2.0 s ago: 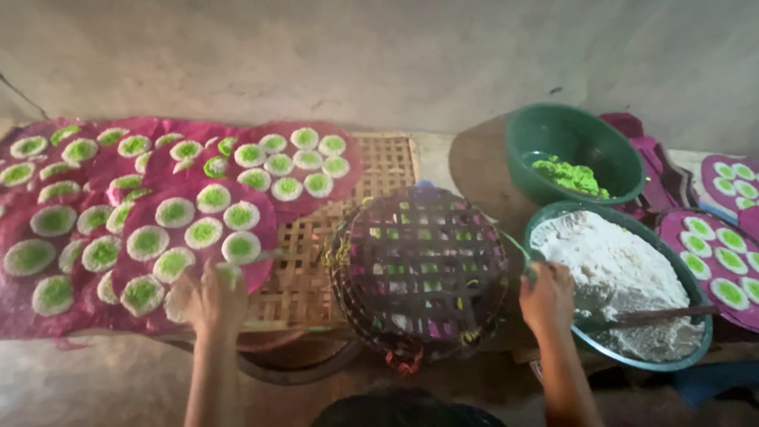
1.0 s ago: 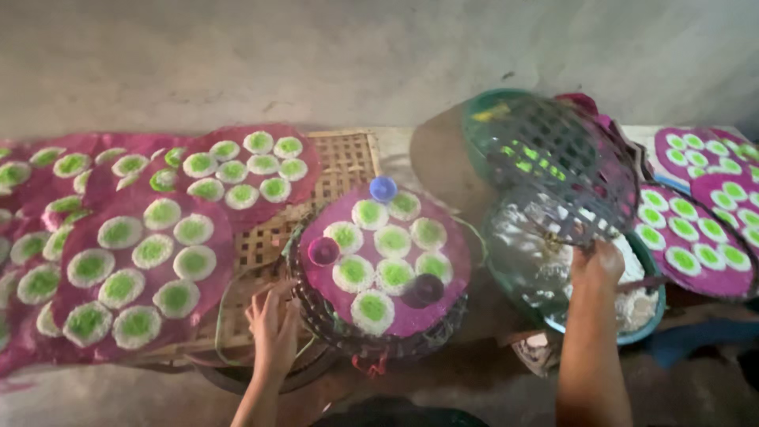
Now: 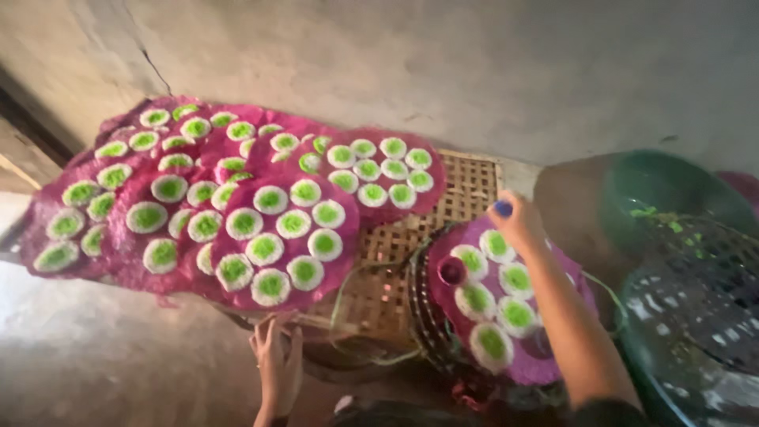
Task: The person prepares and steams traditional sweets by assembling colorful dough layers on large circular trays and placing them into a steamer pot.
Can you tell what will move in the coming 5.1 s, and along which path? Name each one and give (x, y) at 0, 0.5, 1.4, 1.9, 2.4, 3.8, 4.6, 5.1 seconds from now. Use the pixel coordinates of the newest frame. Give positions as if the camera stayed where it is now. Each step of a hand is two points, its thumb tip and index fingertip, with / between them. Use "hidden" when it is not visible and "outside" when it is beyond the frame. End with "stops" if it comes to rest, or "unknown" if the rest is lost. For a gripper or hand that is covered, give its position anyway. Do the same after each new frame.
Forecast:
pink liner with white-rimmed sweets: (504, 297) (504, 297) (504, 297) (504, 297) (504, 297) (504, 297) (504, 305) (442, 182)
small blue plastic cup: (502, 210) (448, 289) (555, 357) (547, 396) outside hidden hidden hidden
small magenta plastic cup: (452, 272) (442, 271) (424, 271) (493, 357) outside hidden hidden hidden
small dark plastic cup: (540, 343) (540, 343) (533, 347) (512, 378) outside hidden hidden hidden
left hand: (297, 331)/(293, 313) (364, 309)/(368, 292) (445, 292)/(435, 251) (508, 394)/(514, 325) outside/(674, 391) (444, 303)/(432, 283) (436, 253)/(430, 248) (375, 123)/(372, 117)
right hand: (483, 213)/(495, 196) (444, 298)/(446, 268) (532, 357)/(566, 338) (530, 398)/(560, 364) outside (699, 397)/(696, 378) (579, 281)/(586, 280) (527, 166)/(536, 162)

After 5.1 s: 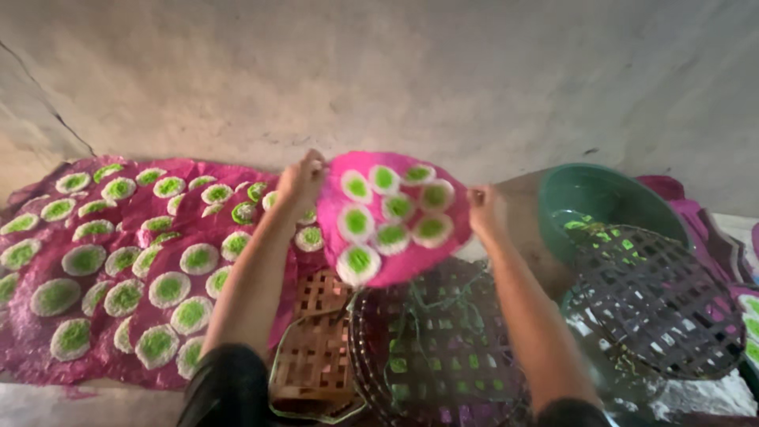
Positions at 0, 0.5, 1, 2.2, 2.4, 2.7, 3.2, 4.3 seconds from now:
woven steamer tray with thin green string: (441, 344) (441, 344) (457, 326) (660, 291) stops
pink liner with white-rimmed sweets: (395, 216) (374, 213) stops
small green plastic cup: hidden hidden hidden (402, 385) (397, 386) (406, 366) (495, 350) hidden
small dark purple plastic cup: hidden hidden hidden (523, 334) (480, 278) (493, 301) (526, 362) hidden
small navy plastic cup: hidden hidden hidden (451, 265) (451, 265) (443, 250) (543, 365) hidden
left hand: (323, 171)/(320, 164) (364, 302)/(365, 282) (382, 308)/(373, 284) (419, 393)/(385, 360) (412, 391)/(381, 359) (419, 377)/(389, 338) (510, 383)/(490, 311) (672, 403)/(655, 354)
right hand: (470, 194)/(478, 189) (562, 341)/(569, 329) (548, 353)/(546, 348) (516, 346)/(516, 310) (473, 292)/(475, 264) (428, 254)/(446, 232) (520, 393)/(513, 330) (758, 402)/outside

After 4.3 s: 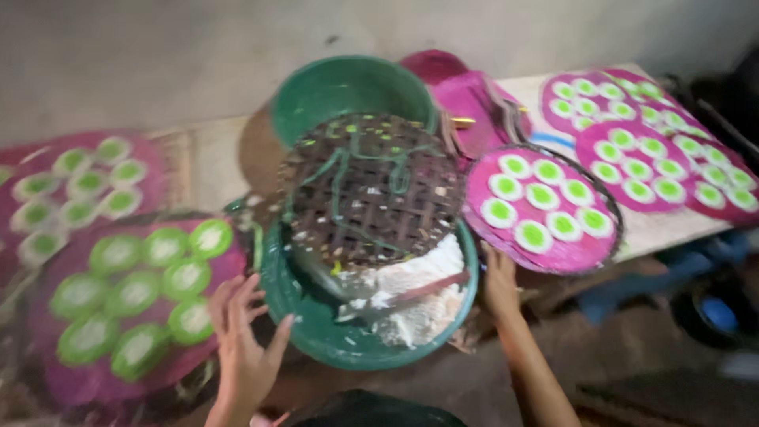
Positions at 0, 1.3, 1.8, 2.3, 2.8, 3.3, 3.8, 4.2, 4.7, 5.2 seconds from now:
pink liner with green-rimmed sweets: (134, 306) (160, 286) (159, 282) (158, 291) (166, 294) (186, 285) (181, 285) (13, 249) outside outside
round green sweet with white centre: (210, 237) (233, 226) (222, 225) (217, 242) (241, 245) (275, 227) (246, 224) (135, 188) (71, 248) (71, 248)
left hand: (290, 316)/(254, 275) (57, 315)/(51, 295) (62, 317)/(39, 298) (53, 319)/(34, 304) (54, 318)/(33, 301) (39, 323)/(34, 298) (23, 323)/(16, 293) outside outside (44, 355)/(30, 330)
right hand: (487, 269)/(487, 241) (231, 212)/(236, 210) (218, 198)/(224, 195) (196, 224)/(193, 213) (193, 242)/(183, 243) (243, 214)/(242, 212) (217, 200)/(223, 200) (91, 165)/(102, 161) (161, 292)/(165, 266) (252, 335)/(270, 313)

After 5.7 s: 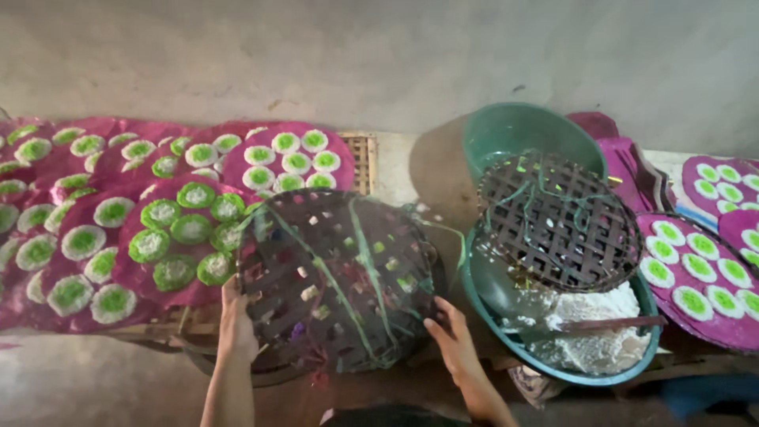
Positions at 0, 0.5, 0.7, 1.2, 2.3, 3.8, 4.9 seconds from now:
woven steamer tray with green and red straps: (338, 279) (339, 283) (407, 248) (573, 220) stops
small dark blue plastic cup: hidden hidden hidden (295, 234) (360, 293) hidden hidden
small violet plastic cup: hidden hidden (309, 337) (309, 337) (383, 305) hidden hidden
small brown plastic cup: hidden hidden hidden (426, 252) (396, 308) hidden hidden
left hand: (242, 290)/(245, 273) (258, 300)/(244, 275) (296, 239)/(287, 210) (310, 243)/(289, 209) (350, 303)/(348, 258) (396, 312)/(369, 285) (303, 265)/(300, 242)
right hand: (428, 322)/(438, 299) (457, 294)/(453, 281) (520, 274)/(501, 272) (577, 288)/(622, 280) (375, 332)/(379, 284) (696, 305)/(734, 289) (434, 251)/(439, 250)

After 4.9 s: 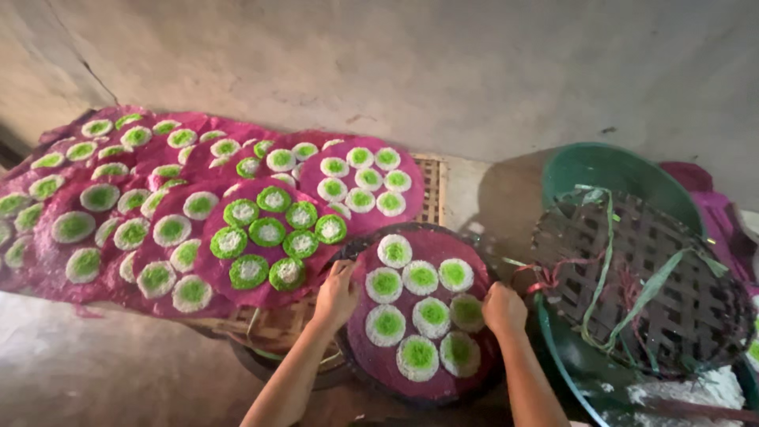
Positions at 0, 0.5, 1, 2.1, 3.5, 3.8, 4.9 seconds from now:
dark woven steamer tray: (421, 314) (421, 314) (421, 314) (487, 288) (650, 281) stops
dark pink liner with white-rimmed sweets: (420, 313) (418, 247) (379, 182) stops
small blue plastic cup: hidden hidden hidden (373, 329) (365, 328) (394, 341) hidden
small red-pink plastic cup: hidden hidden hidden hidden (445, 304) (453, 375) hidden
small purple plastic cup: hidden hidden hidden hidden (452, 361) (455, 384) hidden
left hand: (357, 288)/(357, 265) (343, 207)/(351, 179) (316, 253)/(310, 239) (342, 269)/(353, 252) (373, 345)/(358, 302) (402, 359)/(391, 311) (562, 385)/(540, 348)
right hand: (486, 292)/(491, 292) (485, 208)/(491, 204) (486, 257)/(493, 242) (615, 367)/(630, 350) (437, 313)/(437, 289) (443, 388)/(447, 352) (739, 420)/outside

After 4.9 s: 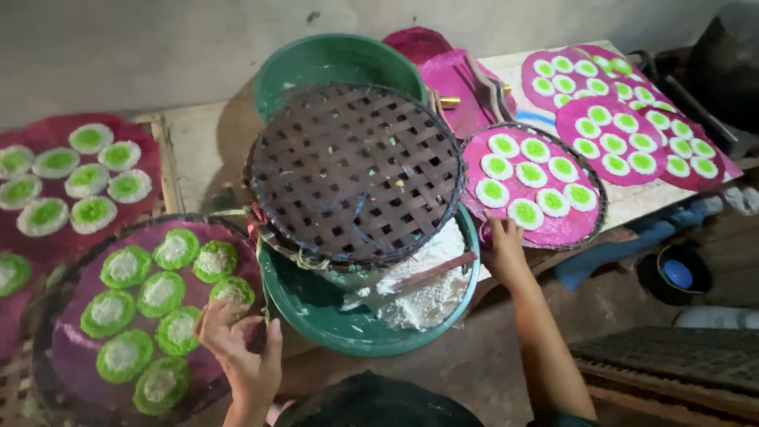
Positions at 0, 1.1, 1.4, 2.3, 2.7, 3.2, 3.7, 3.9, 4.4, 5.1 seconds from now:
dark woven steamer tray with string handles: (148, 323) (148, 323) (148, 323) (148, 323) (148, 323) (148, 323) (171, 323) (166, 320) (145, 298) (580, 252)
pink liner with green-rimmed sweets: (157, 314) (157, 314) (184, 305) (183, 313) (138, 302) (75, 168) stops
left hand: (276, 322)/(221, 305) (104, 349)/(69, 344) (95, 346)/(75, 323) (68, 340)/(67, 313) (14, 299)/(8, 271) outside (68, 342)/(48, 317) (66, 326)/(82, 307) outside/(19, 306) (292, 222)/(321, 203)
right hand: (479, 254)/(488, 215) (229, 311)/(218, 279) (263, 258)/(266, 247) (248, 261)/(252, 254) (185, 232)/(178, 227) (155, 169)/(159, 146) (281, 325)/(302, 302) (272, 314)/(290, 296) (278, 318)/(284, 287) (680, 422)/(701, 400)

